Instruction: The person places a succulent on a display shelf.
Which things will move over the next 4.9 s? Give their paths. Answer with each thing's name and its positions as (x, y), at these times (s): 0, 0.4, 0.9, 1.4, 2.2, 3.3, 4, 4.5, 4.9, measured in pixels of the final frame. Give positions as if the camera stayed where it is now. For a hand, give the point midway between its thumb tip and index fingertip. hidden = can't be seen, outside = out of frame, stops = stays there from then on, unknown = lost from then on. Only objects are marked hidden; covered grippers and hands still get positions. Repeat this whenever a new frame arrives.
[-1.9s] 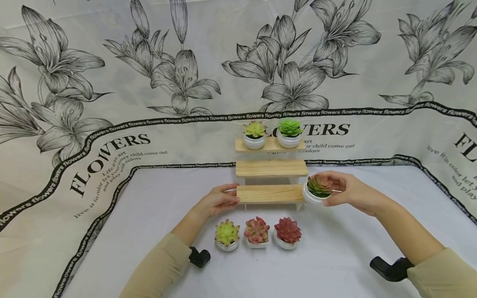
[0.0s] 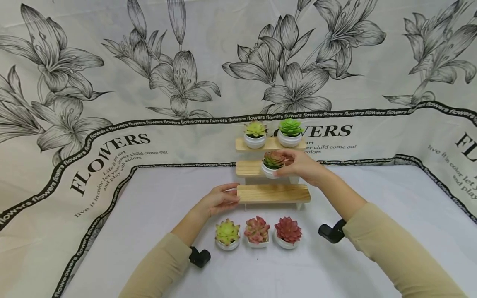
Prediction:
green and reddish-brown succulent in round white pot: (274, 165) (267, 163) (263, 162) stops
right hand: (279, 163) (275, 161) (270, 163) (269, 161) (273, 162) (295, 175) (307, 199) (303, 218) (300, 226)

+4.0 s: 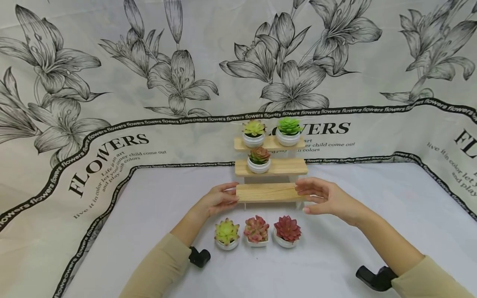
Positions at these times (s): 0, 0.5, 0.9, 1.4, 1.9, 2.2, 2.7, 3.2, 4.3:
dark red succulent in round white pot: (287, 231) (287, 231) (287, 231) (287, 231) (287, 231) (287, 231) (291, 228) (297, 215) (306, 181)
right hand: (306, 196) (302, 215) (299, 223) (295, 231) (294, 231) (295, 231) (300, 227) (303, 214) (313, 180)

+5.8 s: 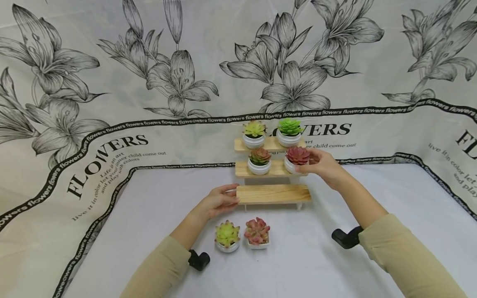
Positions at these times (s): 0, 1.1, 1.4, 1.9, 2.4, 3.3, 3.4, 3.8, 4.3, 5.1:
right hand: (305, 158) (317, 159) (322, 162) (321, 173) (308, 194) (290, 219) (287, 221) (277, 227) (268, 231) (264, 234)

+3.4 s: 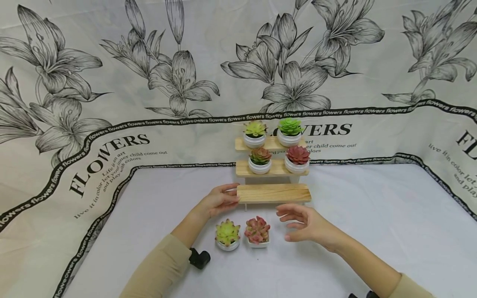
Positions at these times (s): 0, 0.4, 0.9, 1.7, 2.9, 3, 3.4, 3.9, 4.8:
pink succulent in square white pot: (257, 232) (257, 232) (257, 232) (257, 233) (258, 225) (259, 222) (262, 207) (263, 198) (259, 188)
right hand: (287, 220) (277, 226) (268, 230) (264, 233) (265, 225) (266, 222) (271, 205) (271, 197) (267, 188)

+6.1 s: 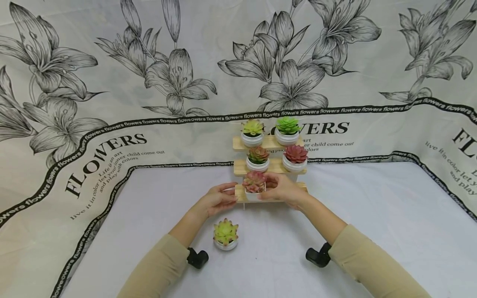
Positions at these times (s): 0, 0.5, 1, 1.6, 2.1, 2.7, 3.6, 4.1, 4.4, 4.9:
right hand: (265, 186) (271, 186) (282, 192) (277, 208) (261, 220) (245, 225) (234, 233) (234, 235) (234, 235) (238, 236)

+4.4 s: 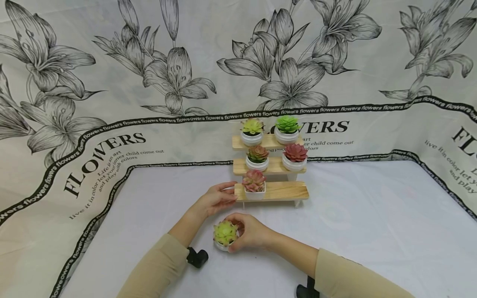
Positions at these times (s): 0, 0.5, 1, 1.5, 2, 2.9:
red-tipped yellow-green succulent in round white pot: (226, 234) (229, 235) (243, 233) (263, 221) (278, 208) (287, 187)
right hand: (234, 235) (238, 235) (249, 231) (270, 218) (285, 205) (294, 185)

